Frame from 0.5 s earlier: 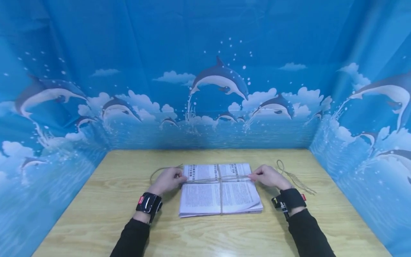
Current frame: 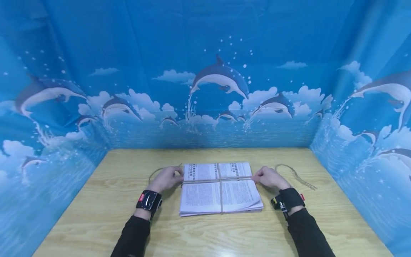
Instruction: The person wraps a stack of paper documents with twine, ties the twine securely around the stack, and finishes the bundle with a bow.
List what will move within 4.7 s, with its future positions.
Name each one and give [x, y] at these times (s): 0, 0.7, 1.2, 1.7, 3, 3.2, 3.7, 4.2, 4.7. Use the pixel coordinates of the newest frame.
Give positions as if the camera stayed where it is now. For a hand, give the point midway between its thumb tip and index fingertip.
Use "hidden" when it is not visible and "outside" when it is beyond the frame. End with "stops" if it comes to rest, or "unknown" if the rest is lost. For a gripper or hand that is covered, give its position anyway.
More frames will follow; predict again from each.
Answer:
brown twine: [220, 180] [220, 180] [220, 180] [220, 179] [219, 182] [219, 182] [216, 183] [212, 177] [213, 179]
left hand: [183, 178] [185, 176] [185, 173] [183, 164] [192, 170] [191, 177] [188, 178] [181, 185] [183, 192]
right hand: [252, 181] [252, 183] [252, 183] [252, 183] [253, 185] [253, 185] [249, 191] [243, 191] [245, 182]

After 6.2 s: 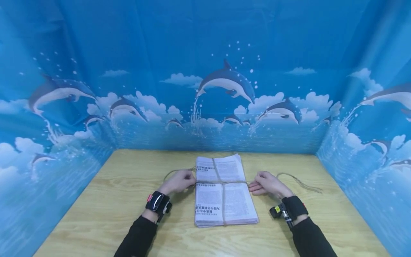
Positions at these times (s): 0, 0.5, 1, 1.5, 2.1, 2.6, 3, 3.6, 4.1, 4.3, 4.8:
left hand: [193, 184] [187, 186] [184, 184] [188, 173] [184, 171] [180, 178] [182, 177] [182, 180] [197, 168] [206, 168] [218, 168]
right hand: [255, 181] [261, 186] [259, 182] [257, 169] [257, 169] [254, 171] [254, 170] [246, 168] [232, 164] [225, 168] [214, 176]

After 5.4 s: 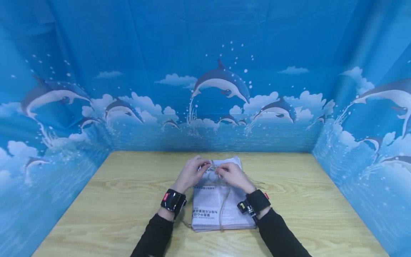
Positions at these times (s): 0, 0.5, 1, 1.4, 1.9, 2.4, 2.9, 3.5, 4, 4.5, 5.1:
left hand: [209, 165] [202, 160] [204, 162] [206, 153] [211, 152] [214, 160] [208, 165] [205, 164] [194, 157] [191, 161] [211, 170]
right hand: [216, 171] [221, 166] [219, 167] [220, 164] [221, 162] [224, 154] [226, 154] [227, 152] [222, 158] stops

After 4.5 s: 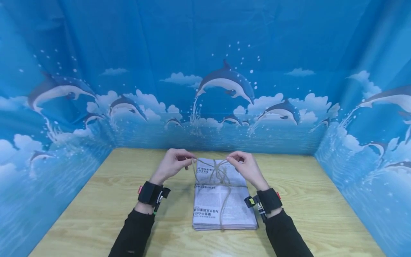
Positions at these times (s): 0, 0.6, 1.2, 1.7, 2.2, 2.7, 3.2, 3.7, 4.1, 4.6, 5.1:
brown twine: [219, 176] [221, 178] [227, 181] [225, 184] [223, 184] [222, 184] [223, 182] stops
left hand: [194, 160] [213, 170] [233, 182] [225, 176] [220, 161] [220, 163] [219, 163] [220, 163] [222, 165] stops
right hand: [226, 159] [225, 158] [229, 158] [228, 159] [226, 160] [228, 188] [230, 186] [237, 172] [240, 175] [228, 187] [226, 175]

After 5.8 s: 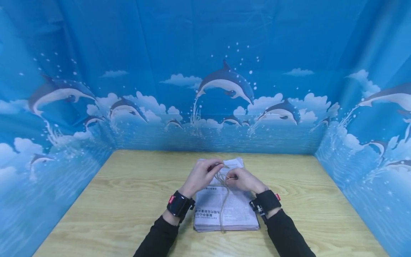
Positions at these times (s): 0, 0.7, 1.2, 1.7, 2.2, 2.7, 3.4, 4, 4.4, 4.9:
brown twine: [224, 182] [224, 182] [226, 182] [227, 180] [226, 182] [228, 181] [231, 184] stops
left hand: [224, 165] [223, 166] [223, 167] [221, 167] [218, 169] [220, 178] [221, 192] stops
right hand: [225, 183] [225, 182] [228, 176] [230, 174] [229, 175] [233, 175] [238, 177] [237, 183] [235, 181] [239, 177]

